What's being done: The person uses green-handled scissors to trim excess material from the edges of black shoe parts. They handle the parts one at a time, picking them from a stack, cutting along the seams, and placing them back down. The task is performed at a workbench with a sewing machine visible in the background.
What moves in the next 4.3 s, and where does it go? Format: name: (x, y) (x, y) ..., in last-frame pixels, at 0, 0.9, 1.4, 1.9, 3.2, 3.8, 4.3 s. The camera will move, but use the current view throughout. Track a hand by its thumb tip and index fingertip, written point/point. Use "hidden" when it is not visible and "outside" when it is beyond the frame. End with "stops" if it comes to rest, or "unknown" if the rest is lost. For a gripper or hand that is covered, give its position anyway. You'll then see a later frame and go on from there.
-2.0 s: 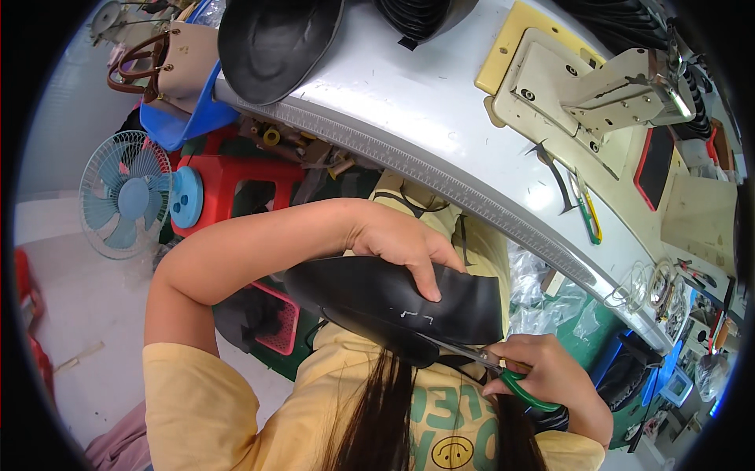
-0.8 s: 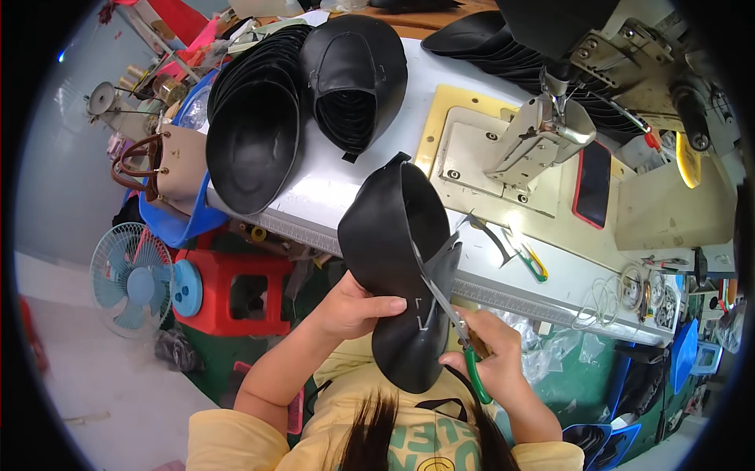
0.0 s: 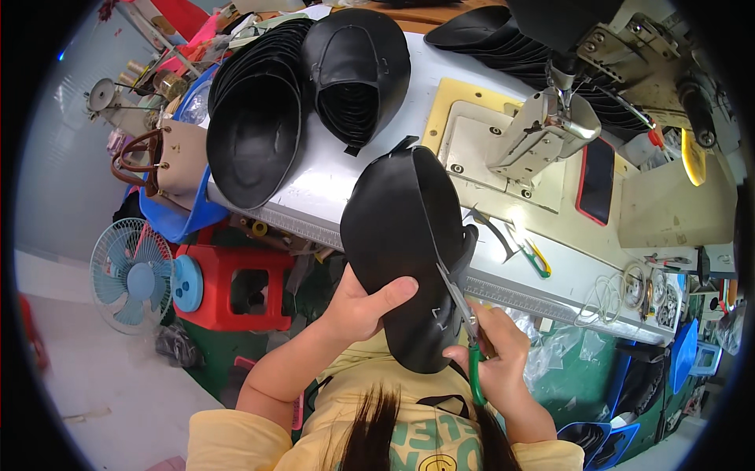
green and yellow handled scissors: (471, 326) (469, 325) (495, 324) (467, 320) (455, 301) (464, 313) (472, 326)
black leather shoe upper: (407, 259) (406, 265) (384, 285) (242, 156) (252, 148) stops
black leather shoe upper: (356, 67) (356, 67) (356, 67) (356, 67) (351, 72) (400, 189) (413, 234)
left hand: (410, 287)/(422, 247) (405, 283)/(415, 251) (355, 264)/(378, 249) (267, 138)/(255, 133) (339, 109)/(313, 112) (389, 244)/(400, 229) (419, 254)/(428, 239)
right hand: (436, 356)/(466, 304) (438, 354)/(467, 298) (456, 347)/(484, 304) (440, 342)/(460, 301) (435, 333)/(449, 286) (438, 338)/(456, 290) (453, 347)/(457, 308)

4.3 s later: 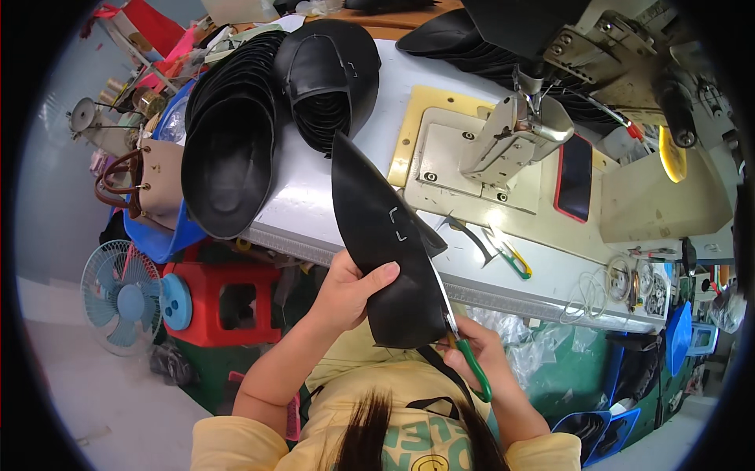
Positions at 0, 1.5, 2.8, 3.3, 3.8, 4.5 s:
green and yellow handled scissors: (454, 332) (455, 349) (440, 353) (487, 334) (469, 333) (467, 333)
black leather shoe upper: (387, 247) (368, 253) (333, 347) (371, 312) (426, 300) (424, 304)
left hand: (395, 266)/(404, 251) (365, 304)/(376, 257) (379, 328)/(403, 310) (369, 312)/(378, 289) (419, 296)/(406, 289) (429, 290)/(416, 286)
right hand: (437, 354)/(438, 314) (434, 383)/(447, 332) (445, 371)/(442, 335) (469, 367)/(480, 312) (447, 369)/(451, 303) (443, 360)/(447, 307)

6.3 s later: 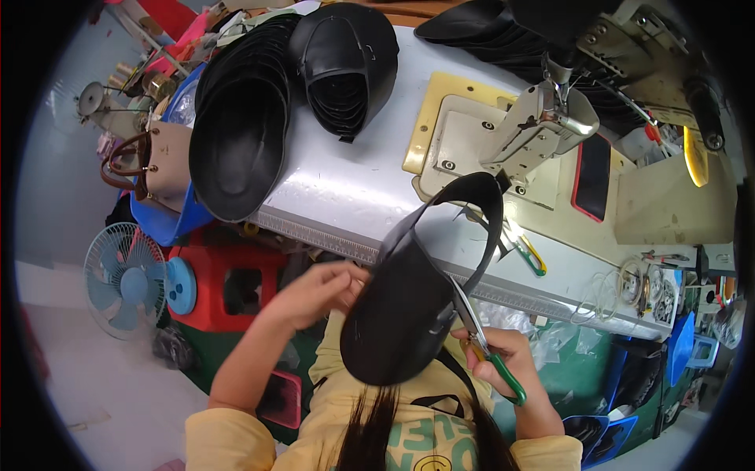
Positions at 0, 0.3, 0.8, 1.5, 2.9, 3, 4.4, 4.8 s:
green and yellow handled scissors: (481, 341) (486, 344) (483, 345) (482, 351) (468, 350) (469, 358) (468, 375) (460, 389)
black leather shoe upper: (407, 294) (380, 284) (381, 289) (363, 278) (372, 286) (372, 281) (364, 322) (361, 349)
left hand: (350, 280)/(366, 278) (329, 288)/(336, 249) (329, 295)/(335, 250) (315, 293)/(317, 250) (320, 316)/(329, 282) (300, 320)/(324, 286) (362, 310)/(391, 287) (377, 338)/(401, 324)
right hand: (469, 375)/(458, 336) (475, 378)/(462, 336) (474, 378)/(452, 332) (464, 382)/(461, 340) (447, 384)/(446, 343) (448, 393)/(445, 352) (460, 409)/(459, 367) (457, 417)/(456, 381)

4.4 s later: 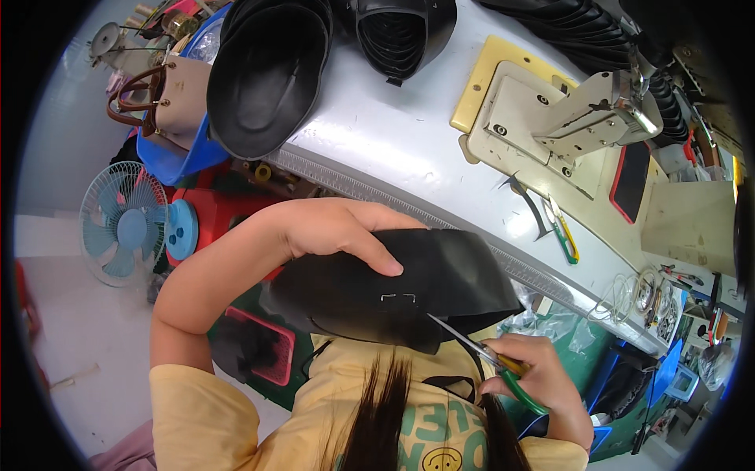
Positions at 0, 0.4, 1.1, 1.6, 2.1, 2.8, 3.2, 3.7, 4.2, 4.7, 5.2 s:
green and yellow handled scissors: (491, 358) (477, 371) (479, 377) (484, 380) (481, 383) (489, 384) (495, 391) (499, 396) (514, 386) (497, 300) (489, 304)
black leather shoe upper: (392, 288) (379, 318) (382, 329) (390, 345) (384, 348) (423, 361) (431, 365) (438, 366) (400, 338) (419, 227) (420, 227)
left hand: (394, 275)/(425, 251) (400, 307)/(424, 294) (412, 324)/(439, 307) (417, 332)/(432, 295) (419, 343)/(419, 312) (391, 388)/(420, 336) (394, 388)/(425, 349) (394, 388)/(431, 346) (429, 338)/(435, 324) (412, 257)/(427, 211) (428, 269)/(440, 234)
right hand: (477, 394)/(482, 348) (470, 401)/(474, 362) (476, 406)/(465, 375) (480, 405)/(470, 378) (480, 409)/(469, 379) (491, 407)/(473, 389) (496, 416)/(477, 394) (498, 421)/(484, 397) (508, 415)/(507, 380) (467, 339)/(493, 275) (457, 334)/(484, 276)

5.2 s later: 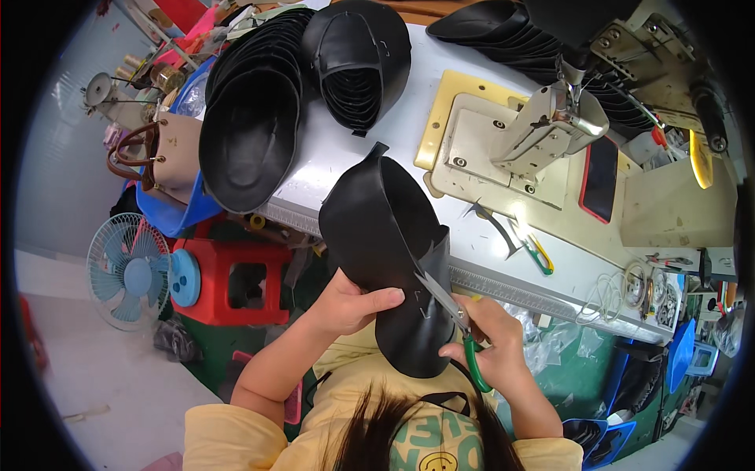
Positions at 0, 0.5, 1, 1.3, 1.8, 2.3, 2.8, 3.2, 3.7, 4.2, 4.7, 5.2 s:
green and yellow handled scissors: (462, 323) (461, 321) (503, 314) (483, 318) (474, 322) (461, 306) (461, 298) (463, 306) (473, 313) (471, 317) (473, 328) (474, 334)
black leather shoe upper: (392, 261) (397, 267) (388, 286) (231, 164) (240, 110) (245, 133) stops
black leather shoe upper: (356, 57) (356, 57) (356, 57) (356, 57) (356, 57) (355, 58) (381, 142) (402, 182) (400, 202) (401, 204) (395, 213) (395, 223)
left hand: (399, 297)/(406, 266) (410, 306)/(419, 277) (345, 264)/(364, 246) (250, 176)/(246, 153) (304, 81)/(284, 56) (336, 94)/(310, 90) (368, 193)/(375, 182) (390, 221)/(403, 209) (403, 226)/(413, 210) (404, 229)/(413, 216) (404, 243)/(413, 224) (406, 255)/(412, 234)
right hand: (436, 353)/(454, 298) (433, 350)/(460, 300) (468, 339)/(489, 294) (456, 340)/(474, 300) (451, 341)/(467, 307) (446, 332)/(455, 287) (437, 328)/(454, 280) (439, 334)/(456, 289) (460, 343)/(454, 302) (449, 344)/(453, 301) (457, 361)/(450, 317) (461, 367)/(450, 325)

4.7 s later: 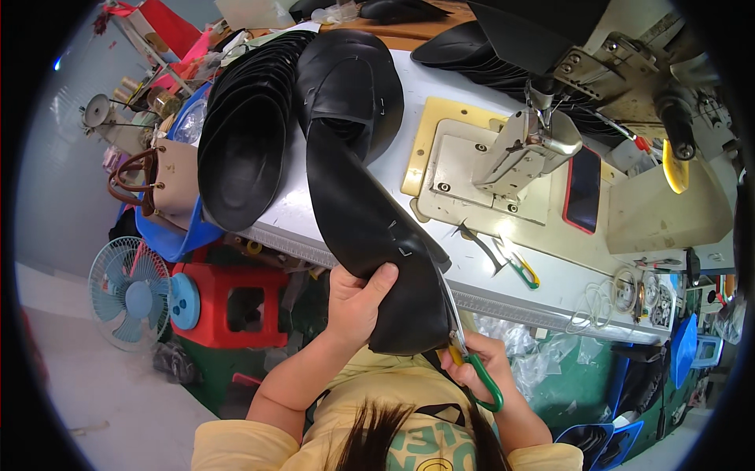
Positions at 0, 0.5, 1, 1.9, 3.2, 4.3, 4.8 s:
green and yellow handled scissors: (460, 343) (461, 348) (460, 349) (463, 358) (519, 341) (493, 348) (495, 351)
black leather shoe upper: (380, 241) (381, 251) (373, 242) (369, 250) (389, 315) (429, 318) (415, 322)
left hand: (390, 267)/(398, 250) (392, 278)/(398, 259) (376, 284)/(386, 248) (384, 294)/(389, 271) (392, 317)/(407, 301) (453, 289)/(444, 281) (443, 295)/(433, 283)
right hand: (446, 374)/(439, 333) (450, 379)/(439, 341) (438, 386)/(451, 335) (449, 399)/(449, 354) (511, 367)/(520, 321) (468, 376)/(471, 318) (482, 387)/(476, 330)

